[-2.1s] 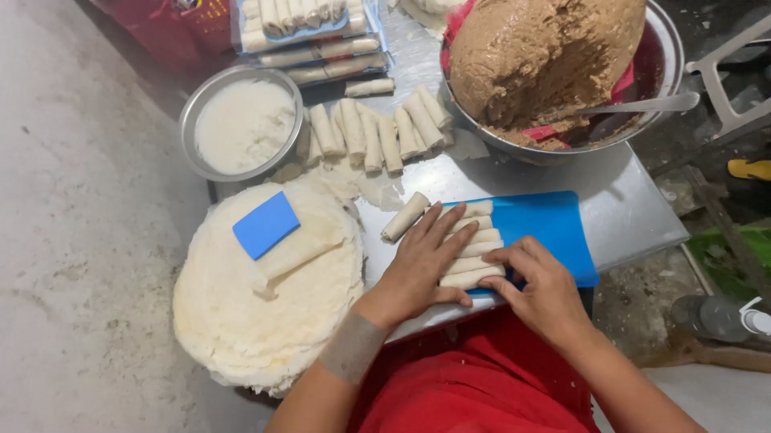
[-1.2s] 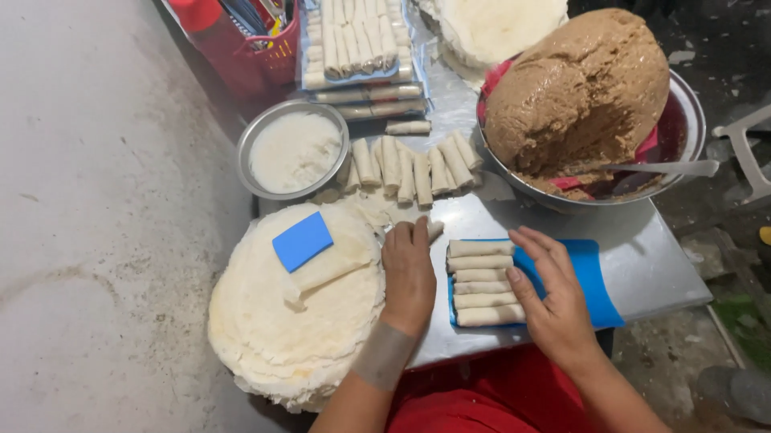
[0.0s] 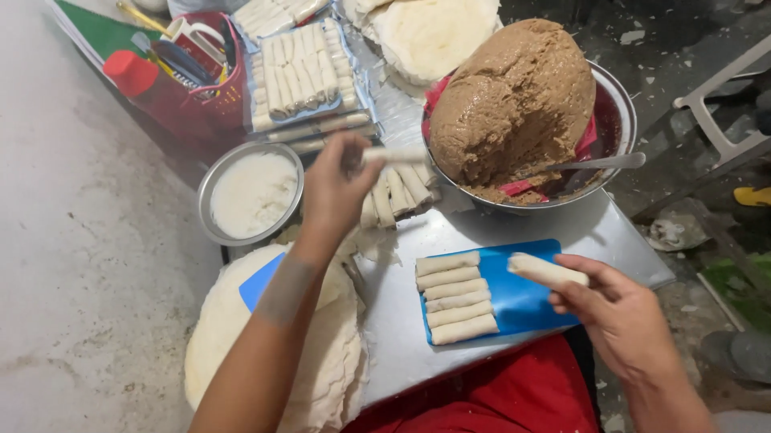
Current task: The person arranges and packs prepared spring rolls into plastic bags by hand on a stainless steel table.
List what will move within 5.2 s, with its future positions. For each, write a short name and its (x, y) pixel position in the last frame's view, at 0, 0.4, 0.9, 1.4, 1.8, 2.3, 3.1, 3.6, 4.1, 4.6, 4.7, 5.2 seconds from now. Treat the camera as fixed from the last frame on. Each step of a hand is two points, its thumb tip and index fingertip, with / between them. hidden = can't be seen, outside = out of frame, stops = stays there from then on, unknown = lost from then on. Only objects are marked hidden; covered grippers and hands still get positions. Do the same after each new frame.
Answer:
spring roll: (548, 272) (456, 299) (478, 303) (511, 262) (504, 262) stops
spring roll: (395, 154) (450, 276) (473, 289) (508, 251) stops
spring roll: hidden hidden hidden hidden hidden hidden (501, 285) (507, 277) (502, 277) (553, 285) (548, 281) (479, 294)
spring roll: hidden hidden hidden hidden hidden hidden hidden hidden hidden hidden (393, 185) (473, 277)
left hand: (379, 161)/(367, 153) (422, 289)/(427, 272) (474, 311)/(464, 277) (468, 266)/(471, 245) (473, 265)/(472, 244) (405, 164)/(408, 162) (381, 219)/(385, 195) (374, 207)/(369, 204) (366, 194)/(366, 195) (358, 177)/(363, 176) (363, 187)/(361, 197) (439, 281)/(455, 271)
right hand: (566, 284)/(558, 260) (475, 303)/(471, 290) (486, 316)/(483, 271) (520, 263)/(516, 243) (511, 265)/(507, 248) (543, 273)/(530, 252) (523, 288)/(511, 272) (527, 284)/(522, 265) (524, 284)/(520, 264) (579, 289)/(571, 268) (573, 283)/(565, 261) (501, 292)/(502, 274)

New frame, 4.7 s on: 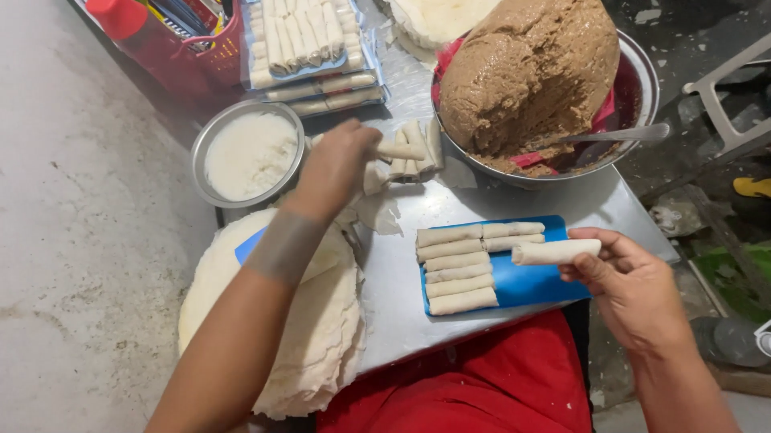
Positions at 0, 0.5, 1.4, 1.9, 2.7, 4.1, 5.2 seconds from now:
spring roll: (557, 253) (489, 261) (531, 260) (522, 269) stops
spring roll: (400, 150) (481, 246) (526, 242) (520, 253) stops
spring roll: hidden hidden hidden hidden hidden (489, 248) (591, 261)
left hand: (368, 152)/(365, 162) (446, 247)/(464, 238) (506, 277)/(500, 231) (484, 244)/(497, 219) (355, 162)/(346, 144) (419, 211)/(429, 201) (320, 109)/(329, 116)
right hand: (581, 255)/(574, 234) (508, 262)/(510, 244) (542, 267)/(541, 234) (532, 272)/(537, 248) (547, 267)/(540, 260) (512, 251)/(504, 232) (620, 266)/(614, 247)

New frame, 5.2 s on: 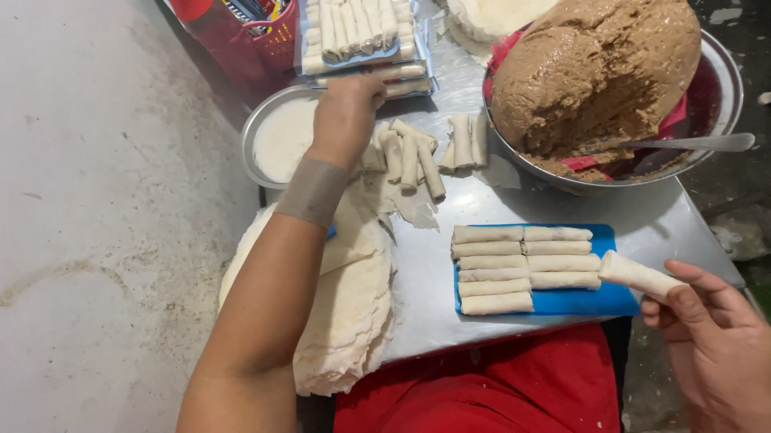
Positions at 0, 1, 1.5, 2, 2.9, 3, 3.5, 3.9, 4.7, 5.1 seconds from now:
printed light-blue plastic bag: hidden hidden hidden hidden hidden hidden hidden hidden outside (430, 254)
spring roll: (642, 278) (560, 264) (560, 279) (611, 267) (560, 301) (655, 348) stops
spring roll: hidden (532, 234) (560, 262) (605, 250) (563, 285) (654, 330) stops
left hand: (368, 99)/(377, 106) (479, 237)/(489, 226) (548, 324)/(540, 250) (567, 290)/(562, 232) (566, 293)/(552, 232) (559, 282)/(551, 233) (334, 126)/(318, 140) outside outside (496, 219)/(495, 219)
right hand: (676, 287)/(669, 265) (575, 272)/(572, 258) (573, 287)/(574, 268) (621, 283)/(619, 249) (582, 306)/(577, 295) (579, 281)/(574, 254) (501, 273)/(509, 215) (480, 279)/(492, 219) (498, 294)/(509, 240) (574, 377)/(544, 253)

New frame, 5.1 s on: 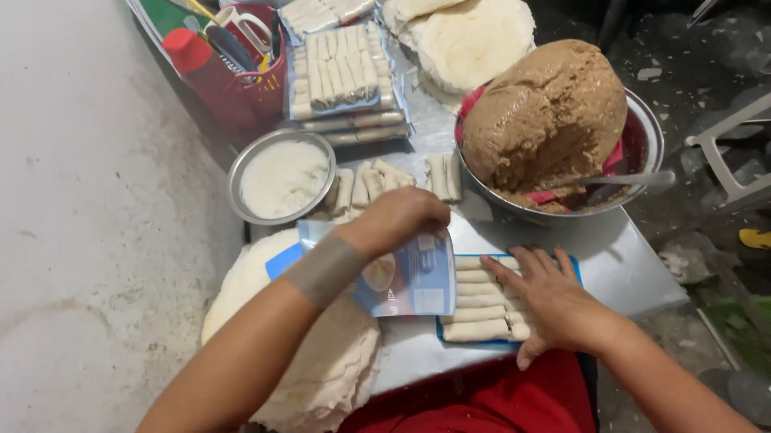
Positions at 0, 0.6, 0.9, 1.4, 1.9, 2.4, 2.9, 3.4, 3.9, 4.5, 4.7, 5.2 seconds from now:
flexible blue plastic sheet: (513, 301) (537, 277) (538, 280) (541, 284) (537, 288) (537, 288) (537, 283) (537, 284) (545, 299) (527, 304) (527, 304) (521, 306)
printed light-blue plastic bag: (379, 272) (397, 239) (396, 241) (400, 262) (439, 268) (454, 300) (390, 224) (395, 235) (403, 240) (404, 246) (405, 243) (398, 239)
row of six spring rolls: (473, 298) (495, 268) (497, 269) (498, 269) (496, 265) (496, 265) (499, 270) (498, 270) (511, 284) (487, 289) (484, 289) (479, 287)
left hand: (437, 233)/(435, 233) (446, 305)/(447, 279) (442, 292)/(440, 289) (420, 290)/(444, 300) (331, 241)/(360, 221) (439, 302)/(464, 289) (423, 233)/(417, 228) (437, 283)/(438, 277) (435, 286)/(438, 286) (462, 280)/(452, 264) (452, 277)/(451, 276) (449, 265)/(442, 284)
right hand: (525, 375)/(486, 261) (537, 339)/(522, 239) (540, 339)/(527, 243) (506, 323)/(508, 244) (482, 290)/(466, 287) (477, 291)/(474, 293) (516, 351)/(512, 237) (528, 356)/(521, 243) (555, 350)/(543, 260) (527, 352)/(520, 267) (520, 351)/(519, 269) (504, 346)/(514, 273)

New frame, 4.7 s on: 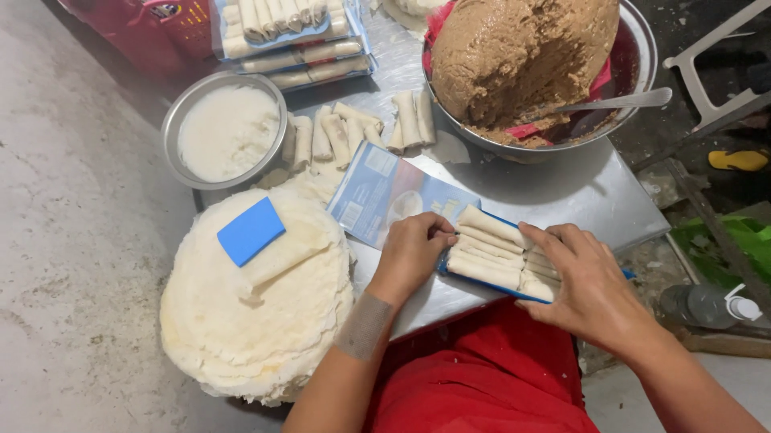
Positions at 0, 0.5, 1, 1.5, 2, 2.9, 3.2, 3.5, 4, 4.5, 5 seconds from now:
flexible blue plastic sheet: (534, 262) (529, 264) (522, 268) (489, 249) (467, 256) (474, 251) (475, 249) (474, 251) (462, 244) (518, 232) (500, 190)
printed light-blue plastic bag: (402, 202) (397, 198) (406, 203) (390, 201) (379, 204) (409, 185) (414, 185) (421, 187) (446, 230) (512, 256) (477, 228)
row of six spring rolls: (488, 248) (484, 246) (479, 246) (448, 227) (445, 239) (448, 218) (447, 216) (444, 216) (425, 216) (505, 268) hidden
left hand: (453, 237)/(452, 235) (454, 224)/(447, 244) (462, 247)/(461, 264) (468, 250)/(457, 243) (416, 260)/(431, 212) (456, 236)/(461, 240) (460, 236)/(472, 230) (461, 238)/(471, 241) (502, 299)/(510, 309) (479, 255)/(498, 188) (471, 238)/(468, 210)
right hand: (524, 309)/(524, 226) (509, 305)/(520, 230) (502, 309)/(516, 230) (473, 289)/(482, 213) (477, 312)/(488, 207) (498, 332)/(518, 232) (498, 327)/(520, 244) (491, 321)/(524, 247) (491, 313)/(519, 247) (566, 226)/(537, 202) (509, 236)/(466, 208)

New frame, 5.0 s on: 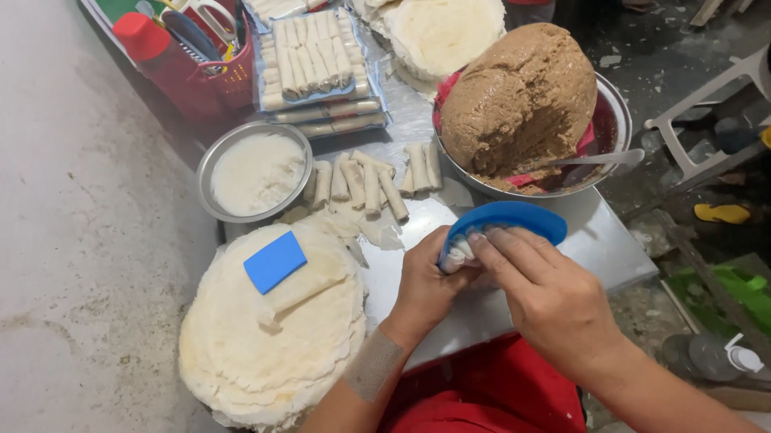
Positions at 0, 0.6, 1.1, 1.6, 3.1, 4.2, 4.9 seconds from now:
flexible blue plastic sheet: (504, 223) (512, 222) (619, 155) (650, 283) (494, 282) stops
printed light-blue plastic bag: (482, 259) (485, 259) (501, 249) (517, 247) (320, 54) stops
spring roll: hidden hidden hidden hidden hidden (512, 239) (482, 262)
spring roll: hidden hidden hidden hidden hidden (407, 159) (473, 246)
spring roll: hidden hidden hidden hidden hidden (396, 213) (423, 235)
left hand: (477, 267)/(474, 242) (483, 263)/(482, 226) (508, 261)/(488, 216) (513, 247)/(512, 220) (428, 158)/(399, 143) (397, 169)/(399, 162) (465, 260)/(466, 234)
right hand: (512, 263)/(475, 237) (509, 261)/(478, 244) (594, 208)/(606, 195) (717, 230)/(699, 231) (554, 247)/(553, 232) (531, 242)/(530, 225) (488, 269)/(483, 228)

